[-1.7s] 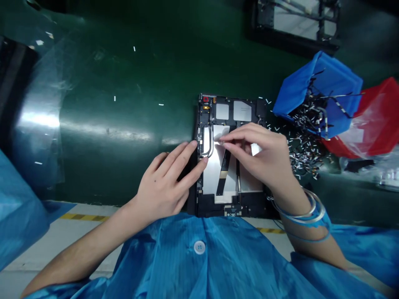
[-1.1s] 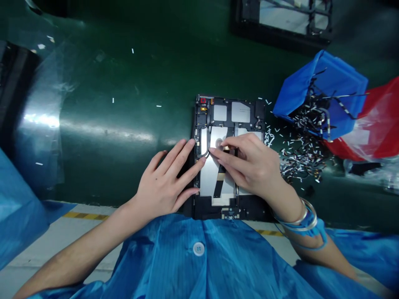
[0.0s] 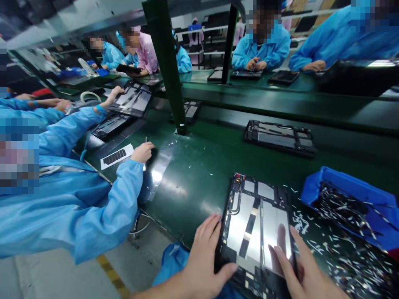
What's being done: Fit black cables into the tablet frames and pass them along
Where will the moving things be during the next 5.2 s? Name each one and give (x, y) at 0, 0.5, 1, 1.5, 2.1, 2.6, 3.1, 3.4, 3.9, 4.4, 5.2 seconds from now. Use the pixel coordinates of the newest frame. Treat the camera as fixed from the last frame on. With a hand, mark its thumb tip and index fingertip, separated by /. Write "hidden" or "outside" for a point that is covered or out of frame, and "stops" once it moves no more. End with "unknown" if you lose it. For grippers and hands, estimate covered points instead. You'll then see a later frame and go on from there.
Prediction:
black tablet frame with silver panels: (256, 237) (226, 140) (216, 116) (201, 114) stops
black tablet frame with silver panels: (279, 137) (279, 137) (279, 137) (278, 130) (256, 197) (263, 230) (255, 230) (247, 245) (250, 241) stops
thin black cable: hidden hidden hidden hidden hidden hidden hidden outside (394, 243) (326, 235) (312, 237)
left hand: (233, 267)/(224, 221) (210, 146)/(206, 135) (216, 122)/(211, 113) (256, 121)/(252, 120) (238, 228)/(233, 217) outside (264, 186)/(268, 178) (266, 198)/(269, 192) (311, 217)/(330, 212) (324, 239)/(332, 253) (312, 242)/(325, 259)

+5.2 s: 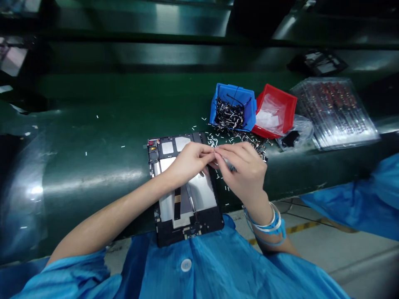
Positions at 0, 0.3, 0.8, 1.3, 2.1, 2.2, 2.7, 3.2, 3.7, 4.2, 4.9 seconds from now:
thin black cable: (215, 152) (216, 155) (213, 155) (166, 175) (162, 175) (163, 174) (164, 173) (163, 172) (162, 172) (160, 168) (158, 175)
left hand: (217, 155)/(225, 161) (214, 160)/(222, 168) (210, 161)/(221, 166) (133, 200)/(142, 187) (141, 205)/(153, 192) (145, 204)/(153, 191) (162, 207)/(163, 184) (164, 211)/(165, 186) (162, 212)/(164, 185) (164, 211)/(166, 185) (145, 214)/(139, 189)
right hand: (219, 154)/(211, 153) (219, 154)/(213, 156) (222, 151)/(214, 147) (160, 179)/(156, 168) (159, 171)/(163, 172) (159, 170)/(165, 171) (163, 170)/(165, 171) (164, 169)/(164, 172) (162, 170)/(165, 172) (172, 165)/(163, 166) (198, 167)/(190, 151)

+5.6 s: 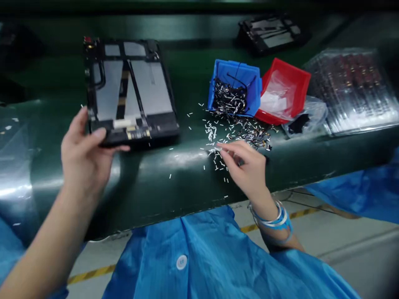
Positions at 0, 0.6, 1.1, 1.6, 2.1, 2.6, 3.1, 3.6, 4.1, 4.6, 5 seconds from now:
black tablet frame with silver panels: (130, 91) (123, 34) (53, 19) stops
black tablet frame with silver panels: (273, 33) (273, 33) (273, 33) (273, 33) (273, 33) (273, 33) (273, 33) (273, 33) (232, 17) (165, 45) (160, 160)
thin black cable: (102, 73) (104, 28) hidden hidden hidden hidden hidden hidden hidden hidden hidden
thin black cable: hidden hidden (246, 100) (214, 129) (213, 140) (205, 139) (208, 143) (224, 128) (228, 129) (229, 134) (228, 135)
left hand: (115, 133)/(96, 106) (121, 71)/(96, 42) (177, 104)/(182, 85) (210, 130)/(213, 144) (209, 145)/(220, 145) (208, 143)/(211, 151) (203, 149)/(213, 149) (196, 50)/(194, 47) (213, 17)/(215, 29) (122, 27)/(133, 29) (174, 215)/(182, 201)
right hand: (223, 151)/(214, 148) (243, 99)/(239, 106) (249, 93)/(244, 74) (223, 126)/(211, 131) (215, 137)/(209, 142) (210, 142)/(203, 142) (231, 133)/(221, 121) (231, 127)/(225, 125) (235, 128)/(227, 125) (237, 127)/(228, 130) (228, 133)/(228, 128)

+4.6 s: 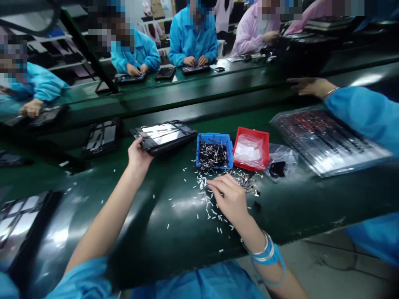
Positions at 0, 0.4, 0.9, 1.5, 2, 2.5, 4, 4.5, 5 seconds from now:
black tablet frame with silver panels: (165, 136) (158, 212) (178, 215) (178, 215) (178, 215) (178, 215) (150, 215) (159, 183) (169, 150)
thin black cable: (206, 188) (207, 189) (144, 217) (146, 216) (147, 213) (151, 212) (142, 193) hidden hidden
left hand: (144, 134)/(149, 134) (162, 266)/(172, 252) (122, 263)/(129, 248) (127, 250)/(142, 232) (144, 249)/(148, 227) (146, 249)/(149, 227) (124, 246)/(126, 222) unknown
right hand: (212, 182)/(205, 184) (206, 187)/(206, 183) (141, 224)/(139, 220) (147, 220)/(141, 215) (149, 211)/(148, 214) (153, 211)/(152, 215) (181, 229)/(175, 203) (250, 223)/(246, 224) (255, 216)/(252, 216)

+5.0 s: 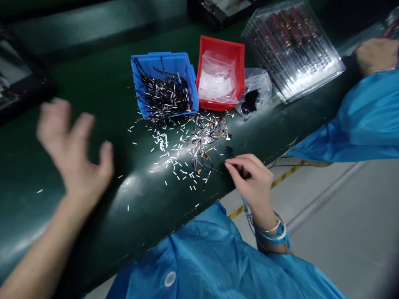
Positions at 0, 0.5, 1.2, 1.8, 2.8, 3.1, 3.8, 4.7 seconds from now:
thin black cable: hidden hidden hidden hidden hidden (193, 172) (197, 171) (187, 181)
left hand: (110, 146)/(91, 115) (180, 185)/(186, 167) (178, 202)/(187, 180) (186, 206)/(189, 184) (189, 204)/(188, 180) (190, 204)/(188, 180) (190, 204)/(188, 180) (174, 189)/(176, 201)
right hand: (228, 163)/(225, 164) (203, 178)/(199, 182) (230, 151)/(227, 156) (225, 161)/(224, 165) (209, 172)/(206, 173) (198, 172)/(195, 173) (203, 175)/(197, 172) (191, 182)/(188, 172)

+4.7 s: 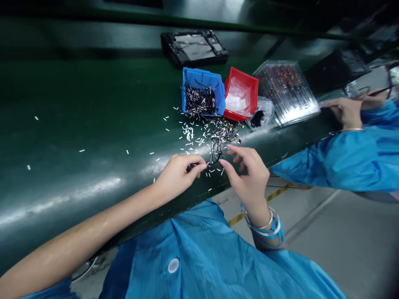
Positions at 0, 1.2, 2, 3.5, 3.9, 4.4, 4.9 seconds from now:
black tablet frame with silver panels: (195, 47) (195, 47) (195, 47) (152, 39) (123, 107) (162, 171) (162, 171)
thin black cable: (216, 159) (192, 147) (187, 144) (205, 121) (219, 117) (171, 168) (129, 166)
left hand: (205, 165)/(204, 175) (193, 152)/(197, 150) (193, 149)/(192, 151) (132, 10)/(131, 17) (121, 131)/(108, 134) (182, 289)/(194, 269) (120, 207)/(120, 186)
right hand: (221, 159)/(221, 151) (196, 143)/(192, 146) (189, 147)/(183, 149) (214, 115)/(202, 109) (219, 110)/(216, 113) (170, 162)/(173, 153) (131, 171)/(127, 166)

